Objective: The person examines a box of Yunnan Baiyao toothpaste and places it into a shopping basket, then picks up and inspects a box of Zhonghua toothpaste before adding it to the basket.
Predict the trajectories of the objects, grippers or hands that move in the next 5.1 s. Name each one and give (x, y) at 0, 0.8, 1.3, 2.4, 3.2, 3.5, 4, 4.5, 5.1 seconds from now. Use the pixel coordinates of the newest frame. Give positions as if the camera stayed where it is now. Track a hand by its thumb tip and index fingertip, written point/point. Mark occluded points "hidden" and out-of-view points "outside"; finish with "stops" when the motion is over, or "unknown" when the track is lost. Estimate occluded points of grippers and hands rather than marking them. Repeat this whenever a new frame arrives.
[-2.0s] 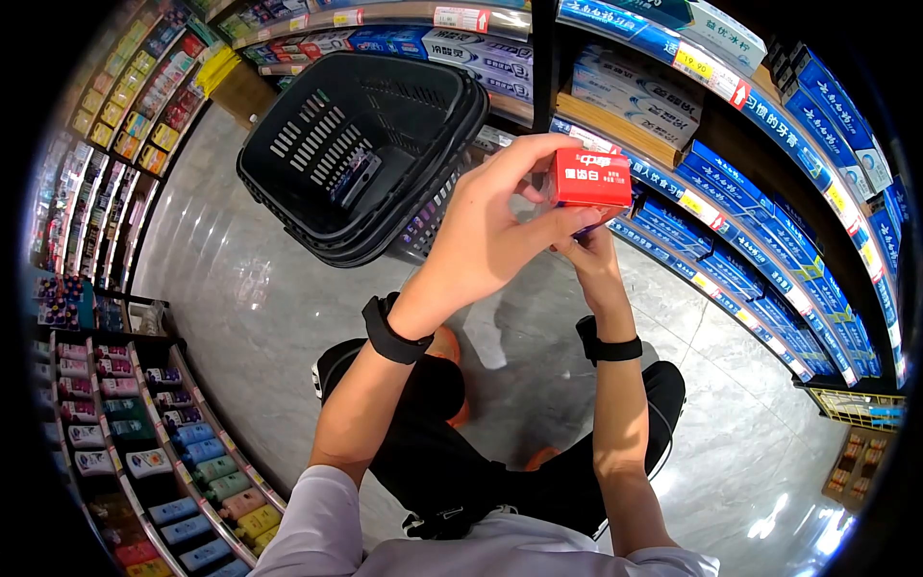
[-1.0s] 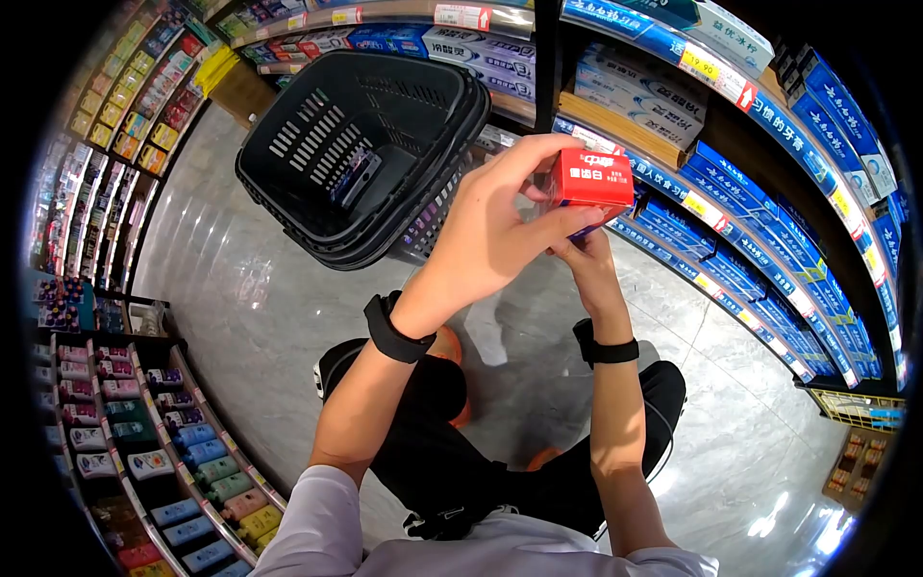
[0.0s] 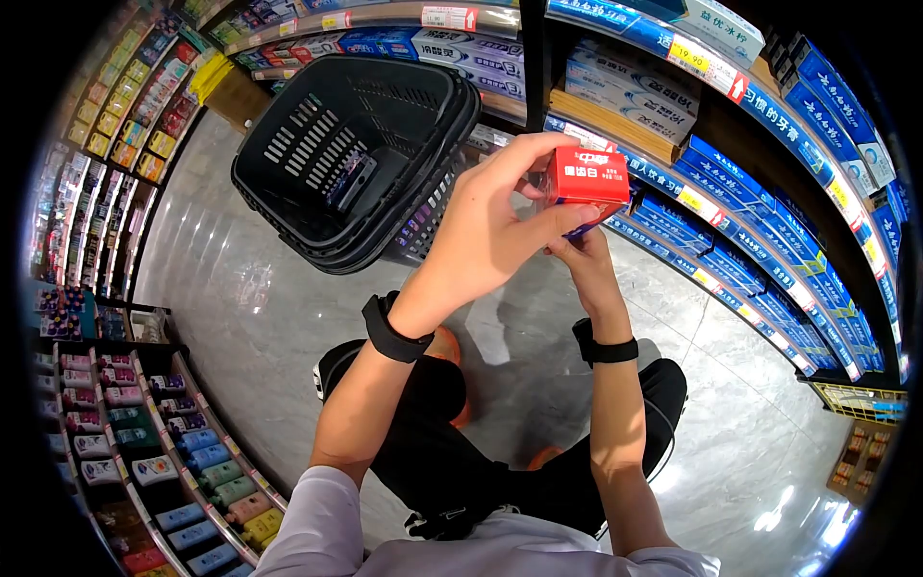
red and blue Zhonghua toothpaste box: (587, 185) (604, 248) (612, 273) (624, 269) (627, 268) (601, 275) (638, 265) (620, 277) (593, 312)
left hand: (586, 212)/(579, 141) (579, 268)/(590, 203) (581, 302)/(588, 217) (584, 298)/(579, 168) (594, 299)/(595, 187) (557, 223)/(549, 181) (585, 275)/(580, 194) (573, 255)/(560, 204) (543, 346)/(552, 292)
right hand: (546, 236)/(553, 200) (657, 270)/(694, 231) (692, 308)/(733, 271) (700, 310)/(742, 277) (704, 338)/(733, 275) (676, 362)/(724, 270) (717, 327)/(728, 285) (730, 309)/(721, 264) (640, 295)/(631, 284)

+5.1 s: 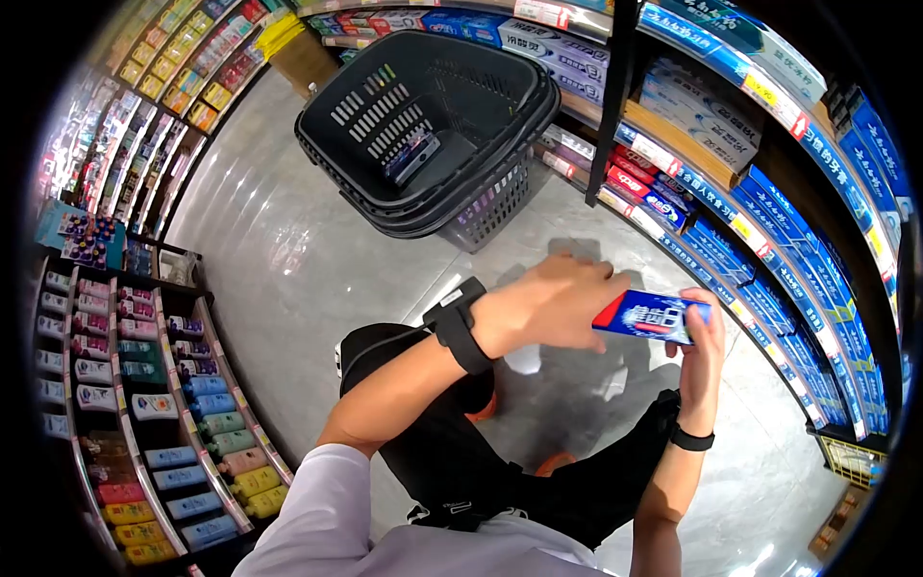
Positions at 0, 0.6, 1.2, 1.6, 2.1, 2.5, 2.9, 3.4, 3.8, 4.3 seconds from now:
red and blue Zhonghua toothpaste box: (645, 314) (544, 234) (404, 92) (453, 131) (468, 210) (458, 202) (458, 202) (458, 202) hidden hidden
left hand: (600, 336)/(618, 284) (513, 259)/(521, 211) (419, 98)/(413, 79) (474, 155)/(477, 149) (452, 177)/(454, 167) (441, 172)/(444, 162) (455, 103)/(449, 110) (547, 39)/(534, 47) (667, 238)/(659, 229) (603, 225)/(601, 220)
right hand: (694, 303)/(687, 292) (604, 278)/(608, 276) (606, 339)/(616, 314) (609, 334)/(617, 313) (612, 340)/(618, 315) (609, 336)/(618, 314) (610, 335)/(621, 312) (603, 333)/(614, 314) (609, 335)/(620, 321) (691, 310)/(693, 307)

